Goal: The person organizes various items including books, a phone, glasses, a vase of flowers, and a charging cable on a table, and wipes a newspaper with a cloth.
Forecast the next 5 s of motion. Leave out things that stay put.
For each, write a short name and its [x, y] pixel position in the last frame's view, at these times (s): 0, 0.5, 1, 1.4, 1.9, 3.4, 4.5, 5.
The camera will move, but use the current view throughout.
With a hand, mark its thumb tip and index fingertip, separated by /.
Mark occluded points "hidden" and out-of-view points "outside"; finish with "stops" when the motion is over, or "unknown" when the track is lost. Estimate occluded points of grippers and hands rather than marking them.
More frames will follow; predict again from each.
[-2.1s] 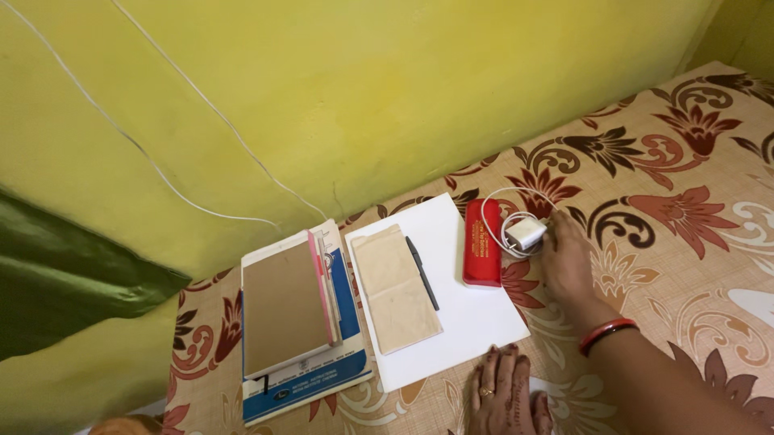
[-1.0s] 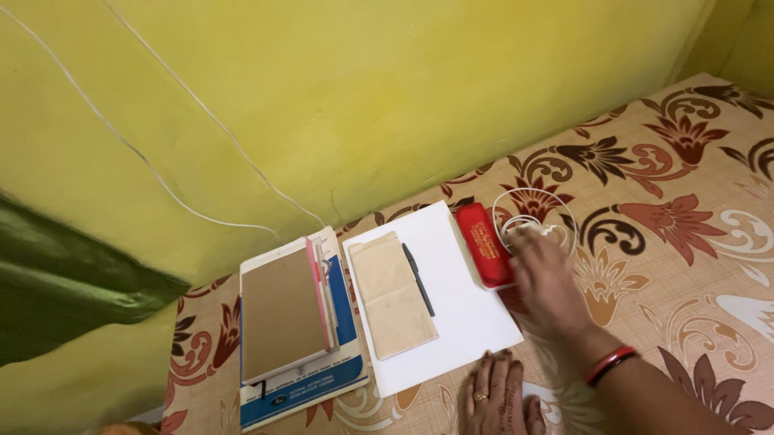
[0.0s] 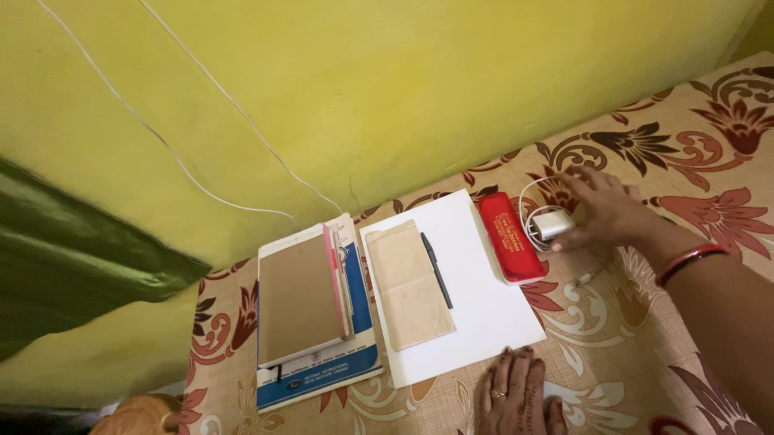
white charger with cable: [550, 225] [550, 221] [550, 222] [548, 221] [547, 222] [583, 256] stops
left hand: [554, 404]/[536, 360] [553, 407]/[534, 361] [553, 404]/[534, 361] [550, 401]/[532, 359] [551, 403]/[531, 359] [552, 423]/[532, 378] unknown
right hand: [555, 253]/[557, 178] [556, 253]/[576, 220] [596, 275]/[576, 245] [561, 273]/[566, 270] [546, 260]/[555, 262] [555, 331]/[580, 288] unknown

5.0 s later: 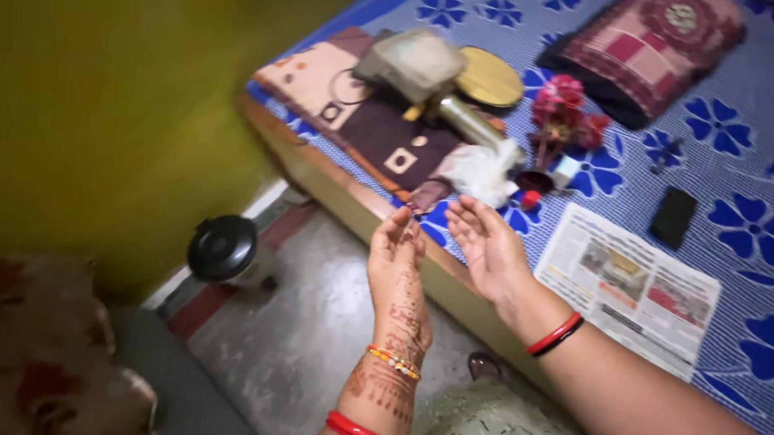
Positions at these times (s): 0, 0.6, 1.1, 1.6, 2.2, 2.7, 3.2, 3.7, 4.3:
black smartphone: [672, 217] [672, 217] [657, 213] [654, 170] [647, 113] [427, 132] outside outside outside
left hand: [409, 233]/[405, 210] [581, 212]/[579, 200] [576, 219]/[574, 213] [610, 191]/[597, 190] [593, 166]/[586, 158] [401, 167]/[399, 151] outside outside outside
right hand: [481, 204]/[462, 201] [666, 233]/[654, 232] [623, 243]/[663, 255] [646, 196]/[634, 196] [612, 153]/[614, 116] [446, 211]/[421, 159] outside outside outside

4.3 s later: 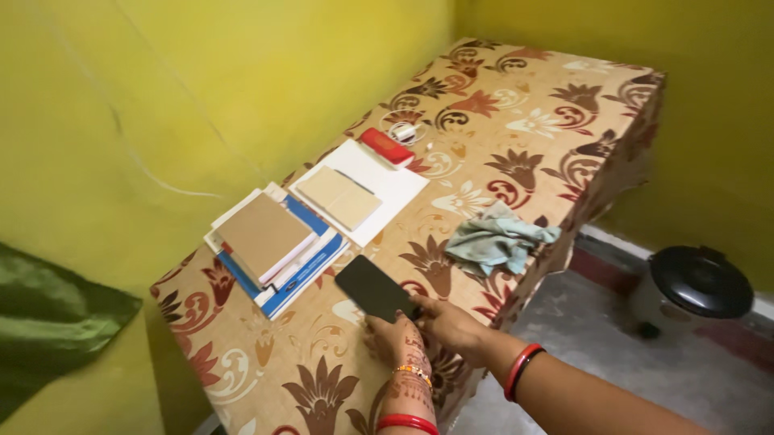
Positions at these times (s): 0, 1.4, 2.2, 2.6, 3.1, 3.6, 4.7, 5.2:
black smartphone: [377, 291] hidden hidden hidden hidden hidden [367, 246] [367, 246]
dark-framed eyeglasses: hidden hidden hidden hidden hidden outside [392, 220] [390, 215]
light blue cloth: [497, 240] [497, 240] [497, 240] [497, 240] [497, 240] [497, 240] [478, 226] [484, 226]
left hand: [398, 311]/[372, 315] outside outside outside outside outside [378, 238]/[372, 236] [382, 229]/[372, 221]
right hand: [417, 324]/[407, 303] outside outside outside unknown

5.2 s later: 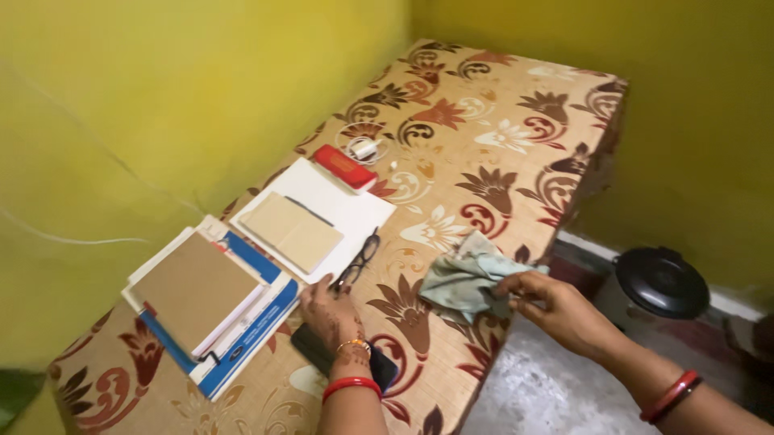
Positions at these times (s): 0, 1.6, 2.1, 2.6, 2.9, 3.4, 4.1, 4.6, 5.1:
dark-framed eyeglasses: [357, 262] hidden hidden [312, 251] stops
light blue cloth: [472, 279] outside outside outside [661, 156] [412, 217] [422, 190] [515, 107] [470, 145]
newspaper: hidden outside outside [757, 325] [516, 192] [455, 190] [442, 177] [460, 158] [466, 175]
left hand: [348, 283]/[335, 274] outside outside [592, 351]/[588, 334] [447, 268]/[445, 264] [417, 265]/[402, 259] [405, 252]/[397, 248] [426, 195]/[408, 190] [505, 221]/[473, 202]
right hand: [512, 305]/[500, 294] outside unknown

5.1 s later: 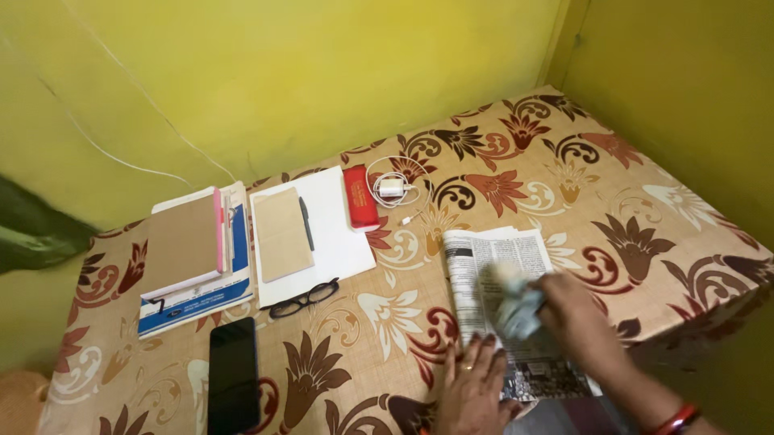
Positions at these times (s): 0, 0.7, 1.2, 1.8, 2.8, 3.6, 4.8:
light blue cloth: [515, 302] [440, 256] [474, 298] [546, 256] [579, 290] stops
newspaper: [514, 317] [505, 293] [511, 297] [491, 272] [459, 260] [451, 264] [461, 270]
left hand: [519, 408]/[498, 354] [497, 375]/[483, 344] [512, 388]/[483, 347] [474, 316]/[455, 300] [429, 330]/[396, 288] [433, 351]/[406, 309] [447, 373]/[431, 333]
right hand: [538, 309]/[530, 283] [461, 274]/[448, 252] [482, 325]/[481, 296] [554, 278]/[555, 256] [510, 286]/[510, 274] [500, 296]/[504, 272] [488, 324]/[486, 300]

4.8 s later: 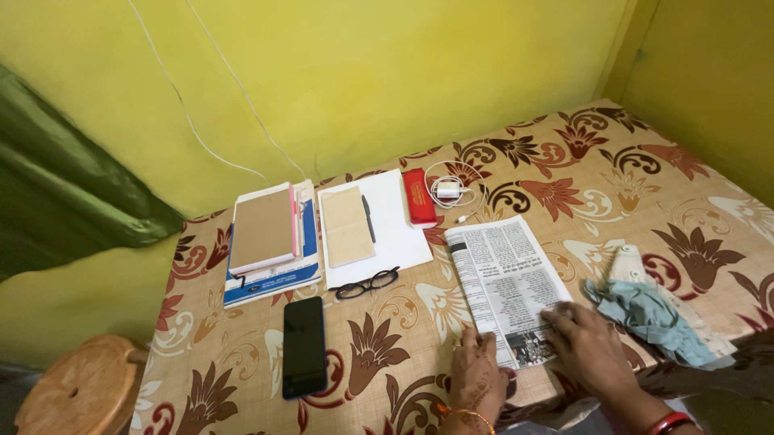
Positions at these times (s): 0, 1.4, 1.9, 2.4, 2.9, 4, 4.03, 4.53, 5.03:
newspaper: [513, 288] [499, 289] [554, 320] stops
left hand: [504, 376]/[489, 337] [498, 369]/[479, 350] [507, 380]/[500, 355] outside unknown
right hand: [546, 335]/[545, 312] [541, 339]/[536, 308] [590, 340]/[585, 327] outside unknown

